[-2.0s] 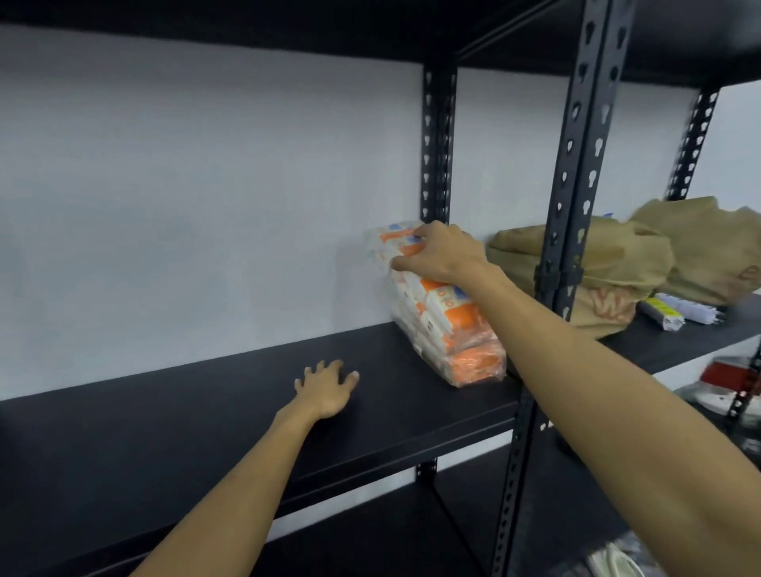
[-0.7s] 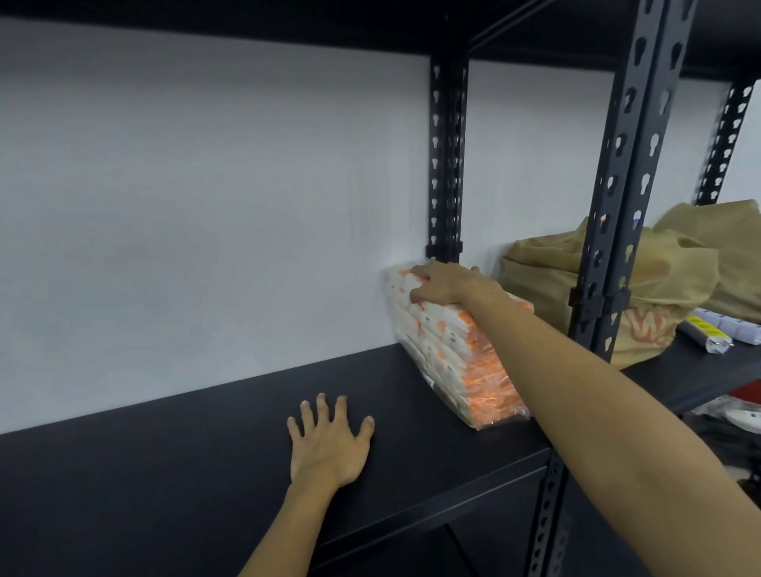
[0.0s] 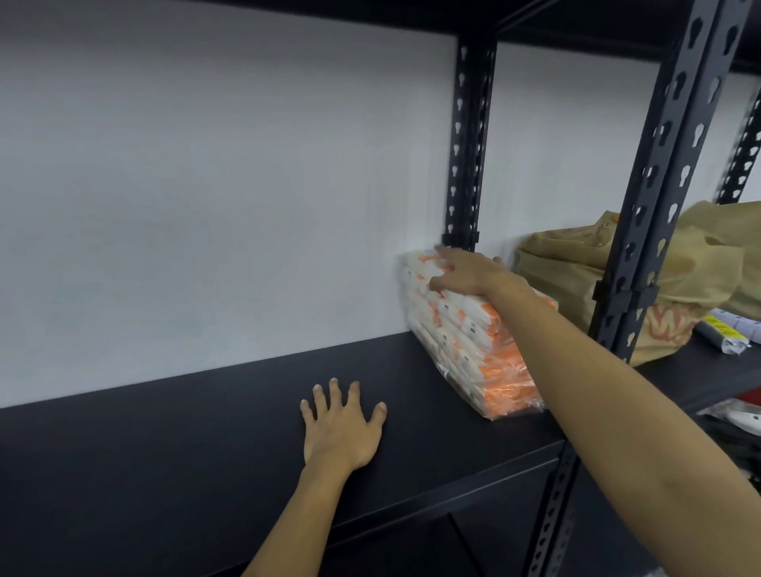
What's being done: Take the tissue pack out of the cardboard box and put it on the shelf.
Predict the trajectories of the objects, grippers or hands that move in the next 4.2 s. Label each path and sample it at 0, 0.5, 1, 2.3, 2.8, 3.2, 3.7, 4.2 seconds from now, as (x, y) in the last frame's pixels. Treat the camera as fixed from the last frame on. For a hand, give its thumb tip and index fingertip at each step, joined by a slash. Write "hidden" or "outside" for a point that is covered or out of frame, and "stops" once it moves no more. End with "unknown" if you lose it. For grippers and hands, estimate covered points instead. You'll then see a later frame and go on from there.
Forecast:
left hand: (381, 401)/(353, 377) (380, 403)/(354, 382) (341, 486)/(328, 451) outside outside outside outside outside/(146, 531)
right hand: (433, 285)/(439, 247) (420, 284)/(445, 265) (359, 435)/(368, 405) outside outside outside outside outside/(329, 505)

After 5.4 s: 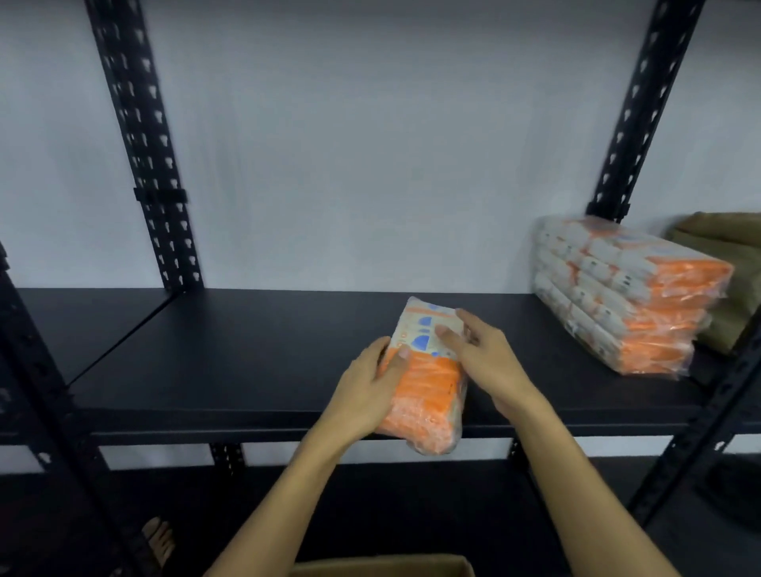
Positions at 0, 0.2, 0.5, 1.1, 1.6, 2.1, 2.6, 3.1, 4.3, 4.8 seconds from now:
long orange-white tissue multipack: (424, 374) (446, 364) (458, 353) (494, 347) (533, 346) (514, 295) (611, 211) (615, 225) (609, 215) (609, 215)
left hand: (410, 348)/(408, 342) (426, 343)/(431, 330) (402, 349)/(388, 332) (399, 355)/(385, 335) (468, 333)/(448, 317) (467, 328)/(449, 312) (470, 326)/(451, 306) (470, 325)/(452, 305) (468, 336)/(452, 330) (450, 433)/(429, 392)
right hand: (441, 328)/(452, 313) (442, 328)/(447, 311) (447, 302)/(458, 295) (468, 339)/(489, 301) (510, 327)/(523, 295) (510, 272)/(516, 249) (593, 194)/(607, 167) (592, 207)/(603, 187) (511, 346)/(512, 348) (500, 405)/(502, 383)

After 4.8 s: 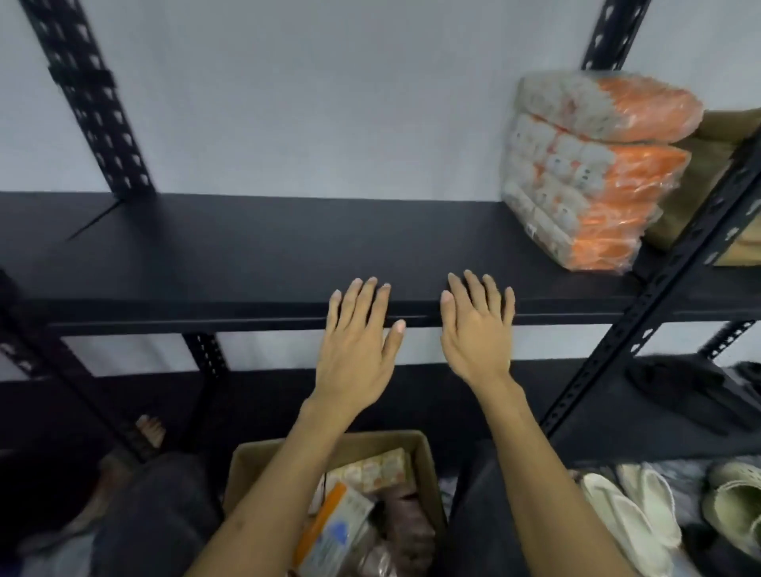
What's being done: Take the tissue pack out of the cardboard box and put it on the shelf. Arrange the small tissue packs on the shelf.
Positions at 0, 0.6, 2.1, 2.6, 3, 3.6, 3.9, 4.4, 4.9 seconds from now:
flat facial tissue pack with orange stripe: (333, 531) (333, 531) (339, 521) (324, 435) (337, 277) stops
left hand: (397, 321)/(381, 287) (308, 534)/(295, 509) (326, 506)/(323, 507) (312, 422)/(305, 410) (329, 254)/(319, 244) (343, 256)/(334, 250) (345, 247)/(330, 243) (319, 249)/(321, 231) (326, 260)/(327, 240)
right hand: (447, 297)/(454, 280) (370, 503)/(385, 475) (350, 491)/(357, 487) (361, 449)/(365, 428) (380, 283)/(394, 259) (372, 276)/(380, 261) (373, 277)/(384, 262) (373, 243)/(376, 240) (341, 258)/(342, 242)

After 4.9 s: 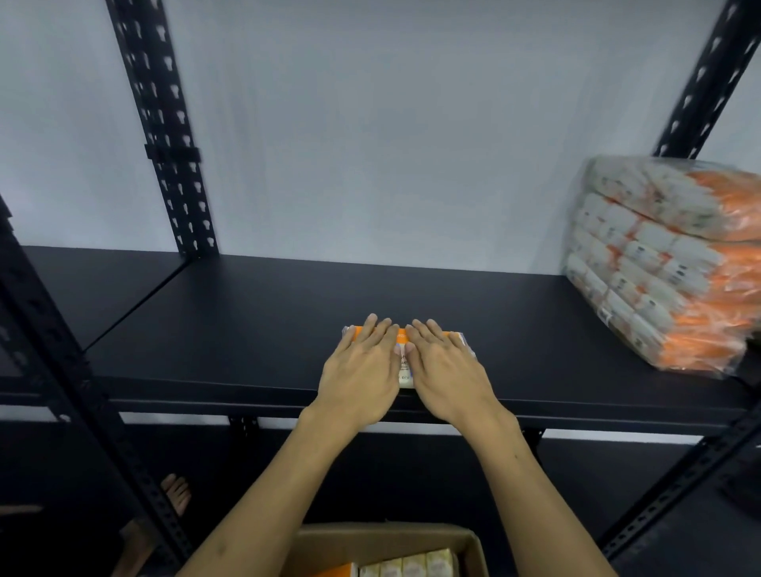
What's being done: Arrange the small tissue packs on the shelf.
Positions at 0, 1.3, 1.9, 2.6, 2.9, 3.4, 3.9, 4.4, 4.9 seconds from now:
flat facial tissue pack with orange stripe: (405, 356) (398, 357) (397, 358) (399, 358) (399, 356) (328, 309) (268, 273) (260, 271) (233, 260)
left hand: (396, 344)/(395, 319) (399, 351)/(397, 323) (367, 350)/(367, 320) (297, 317)/(289, 307) (250, 305)/(239, 296) (249, 309)/(233, 288) (226, 303)/(198, 286) stops
right hand: (411, 343)/(409, 321) (407, 348)/(405, 325) (435, 352)/(435, 324) (376, 346)/(379, 310) (363, 351)/(367, 318) (291, 301)/(300, 281) (233, 266)/(248, 255) (249, 278)/(244, 261) (218, 266)/(217, 253)

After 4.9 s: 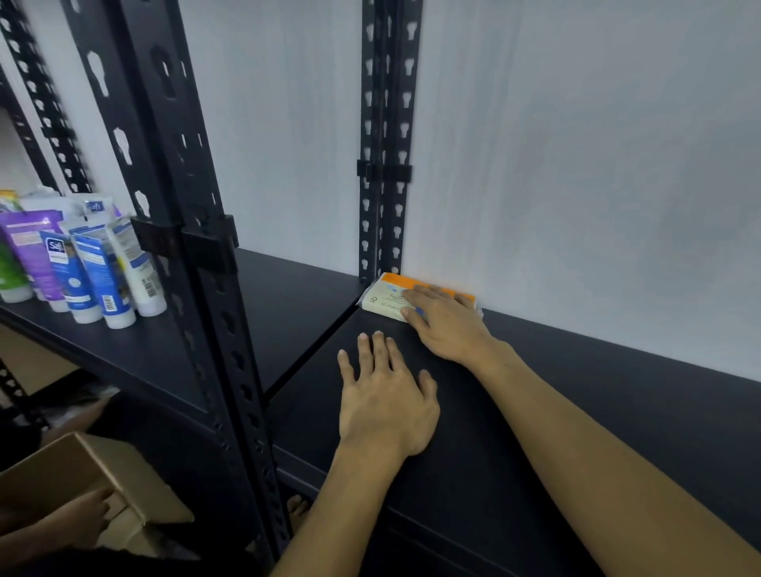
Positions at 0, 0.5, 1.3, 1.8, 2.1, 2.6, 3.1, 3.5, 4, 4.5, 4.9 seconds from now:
left hand: (420, 367)/(384, 331) (424, 368)/(386, 331) (426, 369)/(384, 335) (469, 490)/(432, 432) outside outside outside outside outside outside outside
right hand: (406, 308)/(404, 289) (408, 299)/(408, 282) (555, 421)/(558, 393) outside/(618, 531) outside outside outside outside outside outside outside

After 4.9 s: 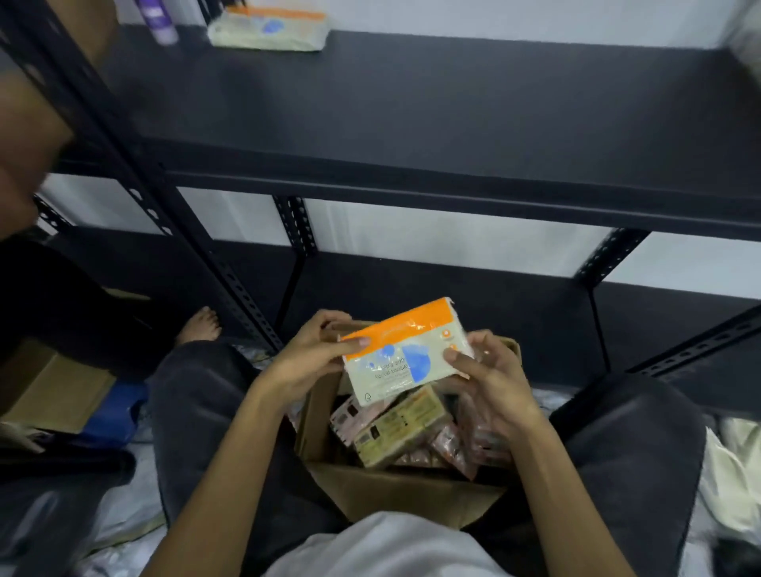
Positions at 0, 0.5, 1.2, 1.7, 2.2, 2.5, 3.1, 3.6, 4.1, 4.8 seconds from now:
flat facial tissue pack with orange stripe: (405, 350) (471, 141) (478, 107) (466, 117) (462, 117) (472, 112) (472, 118) (459, 107) (412, 72) (317, 6)
left hand: (369, 344)/(355, 327) (376, 109)/(362, 101) (432, 66)/(419, 62) (452, 104)/(458, 82) (434, 102)/(420, 63) (464, 114)/(467, 89) (458, 126)/(451, 86) (315, 70)/(296, 53) (283, 75)/(253, 59) (281, 74)/(251, 52)
right hand: (446, 356)/(458, 346) (544, 172)/(573, 149) (544, 114)/(551, 110) (485, 110)/(483, 87) (511, 115)/(512, 88) (478, 117)/(475, 94) (508, 128)/(508, 96) (444, 108)/(453, 74) (364, 107)/(393, 62) (278, 33)/outside

